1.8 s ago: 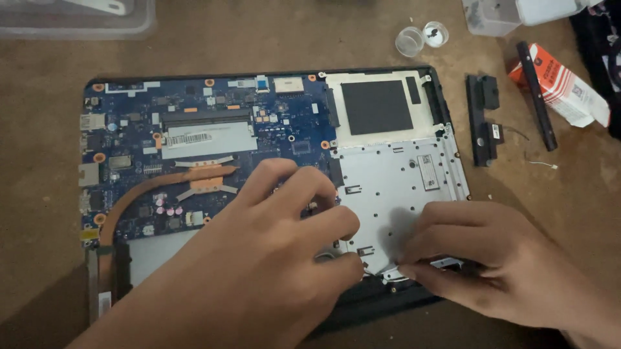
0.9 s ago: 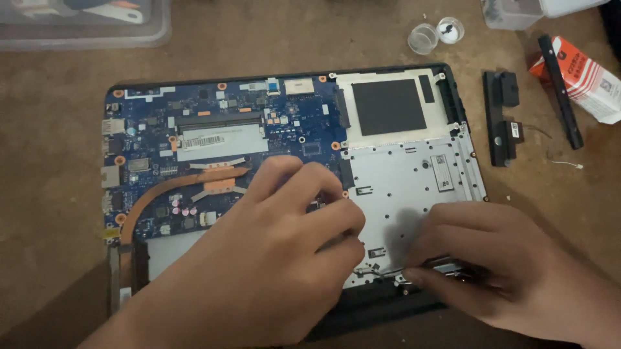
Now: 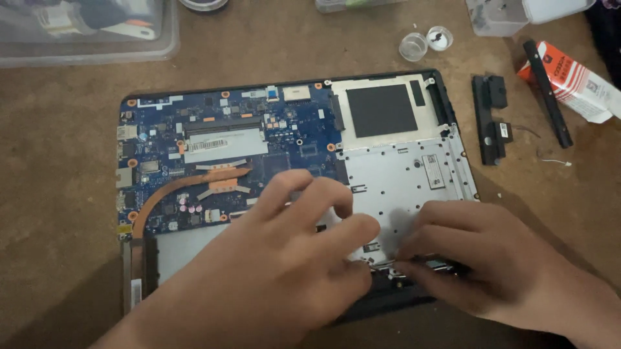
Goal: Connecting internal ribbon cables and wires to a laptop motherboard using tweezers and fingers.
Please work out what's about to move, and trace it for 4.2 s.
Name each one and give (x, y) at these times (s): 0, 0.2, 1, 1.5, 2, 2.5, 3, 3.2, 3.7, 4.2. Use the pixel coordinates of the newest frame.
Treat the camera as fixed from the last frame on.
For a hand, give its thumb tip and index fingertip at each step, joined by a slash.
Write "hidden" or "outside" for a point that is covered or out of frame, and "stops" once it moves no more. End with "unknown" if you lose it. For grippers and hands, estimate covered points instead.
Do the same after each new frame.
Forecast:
thin black and grey antenna wires: (376, 268) (371, 270) (363, 258) (370, 262) (381, 275) (375, 270) (371, 269) stops
left hand: (362, 254)/(332, 280) (356, 261)/(331, 271) (355, 240)/(336, 251) (340, 225)/(329, 259) (350, 247)/(352, 266) (337, 244)/(356, 260) (340, 252)/(344, 262) (332, 244)/(334, 259) (338, 250)/(334, 262) (337, 258)/(317, 277)

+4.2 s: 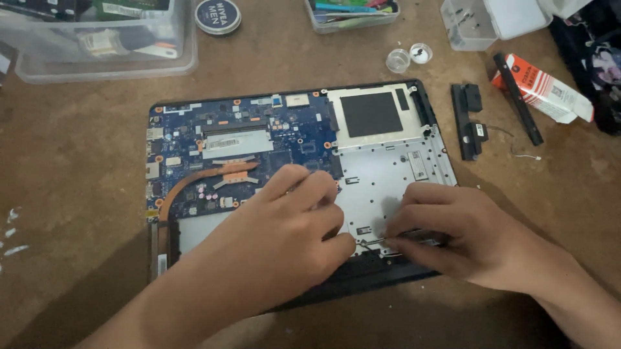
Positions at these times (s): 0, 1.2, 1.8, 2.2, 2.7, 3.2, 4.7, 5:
metal tweezers: (412, 238) (398, 239) (392, 235) (393, 237) (394, 238) (399, 229) (391, 221) (387, 220)
thin black and grey antenna wires: (362, 245) (345, 234) (345, 235) (343, 236) (343, 235) (344, 232) (335, 224) (332, 221)
left hand: (336, 234)/(318, 249) (336, 217)/(325, 217) (326, 224)/(322, 226) (318, 234)/(313, 218) (321, 228)/(313, 219) (322, 227)/(319, 210) (282, 205)/(295, 193) (270, 206)/(286, 210)
right hand: (392, 246)/(396, 243) (377, 239)/(362, 231) (372, 235)/(359, 226) (374, 234)/(353, 225) (374, 232)/(354, 226) (370, 235)/(361, 223) (371, 224)/(365, 214) (371, 224)/(362, 212)

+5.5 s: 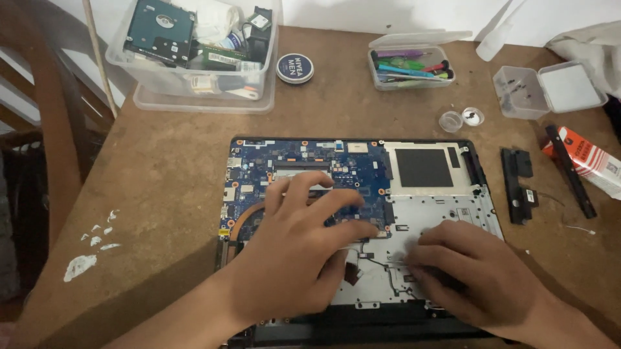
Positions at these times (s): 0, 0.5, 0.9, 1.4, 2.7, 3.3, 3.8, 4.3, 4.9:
left hand: (338, 247)/(373, 237) (358, 252)/(368, 227) (362, 248)/(362, 243) (395, 238)/(392, 250) (348, 271)/(336, 272) (340, 240)/(342, 253) (354, 237)/(351, 257) (377, 245)/(379, 254) (324, 216)/(323, 219)

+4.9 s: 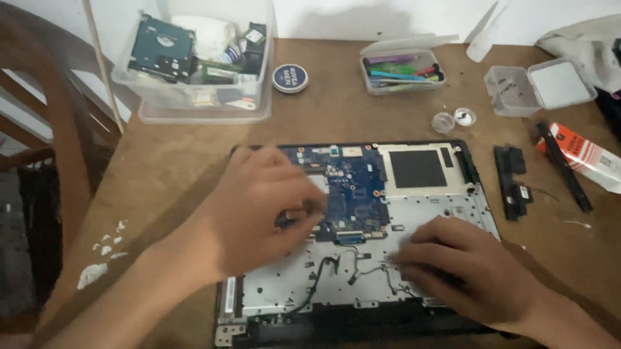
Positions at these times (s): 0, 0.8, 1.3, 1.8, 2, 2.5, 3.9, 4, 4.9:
metal tweezers: (423, 269) (423, 262) (373, 243) (374, 237) (381, 256) (384, 290) (358, 290) (359, 290) (353, 292)
thin black and grey antenna wires: (378, 269) (378, 269) (378, 269) (378, 269) (368, 264) hidden (306, 239) stops
left hand: (319, 216)/(319, 219) (312, 249)/(310, 250) (307, 282)/(287, 270) (326, 269)/(315, 250) (325, 259)/(322, 255) (294, 275)/(312, 253) (269, 264)/(281, 273) (271, 262)/(295, 266) (274, 239)/(277, 258)
right hand: (406, 274)/(393, 258) (422, 268)/(398, 252) (351, 261)/(342, 238) (355, 247)/(348, 241) (352, 252)/(356, 245) (340, 292)/(337, 270) (347, 276)/(332, 258) (338, 278)/(329, 257) (338, 279)/(329, 255)

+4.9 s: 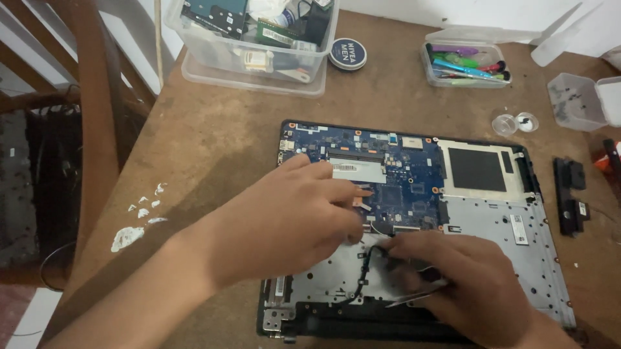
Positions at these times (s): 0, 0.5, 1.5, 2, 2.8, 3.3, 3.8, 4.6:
metal tweezers: (419, 294) (418, 293) (426, 288) (424, 285) (404, 312) (404, 311) (402, 306) (417, 274)
left hand: (339, 228)/(338, 248) (343, 249)/(356, 269) (322, 210)/(346, 222) (346, 236)/(361, 233) (370, 221)/(347, 229) (351, 202)/(338, 227) (362, 200)/(350, 206) (359, 238)/(361, 243)
right hand: (399, 278)/(393, 251) (391, 287)/(395, 254) (410, 284)/(397, 248) (415, 276)/(398, 243) (394, 294)/(388, 268) (396, 292)/(386, 268) (377, 294)/(392, 266) (409, 277)/(404, 229)

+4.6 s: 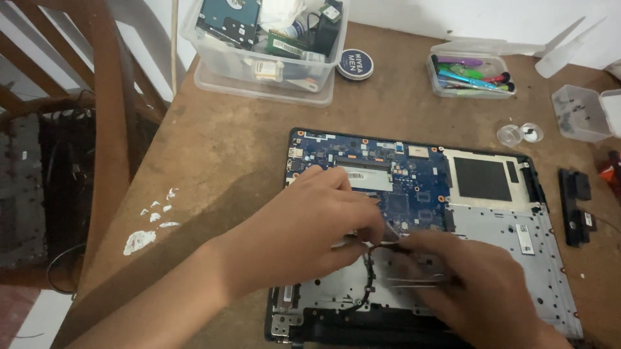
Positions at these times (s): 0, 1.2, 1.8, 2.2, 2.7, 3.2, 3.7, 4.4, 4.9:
metal tweezers: (422, 281) (417, 272) (414, 301) (407, 289) (397, 257) (414, 266) (521, 197) (512, 200) (512, 200)
left hand: (366, 244)/(368, 249) (368, 247)/(369, 247) (359, 269)/(373, 265) (345, 262)/(367, 264) (374, 262)/(372, 233) (370, 257)/(360, 238) (375, 249)/(367, 233) (374, 242)/(362, 243) (368, 224)/(350, 251)
right hand: (414, 284)/(410, 236) (397, 275)/(394, 246) (393, 303)/(386, 271) (387, 290)/(382, 267) (376, 265)/(374, 250) (403, 280)/(397, 263) (521, 206)/(522, 186) (393, 288)/(382, 256) (385, 284)/(380, 265)

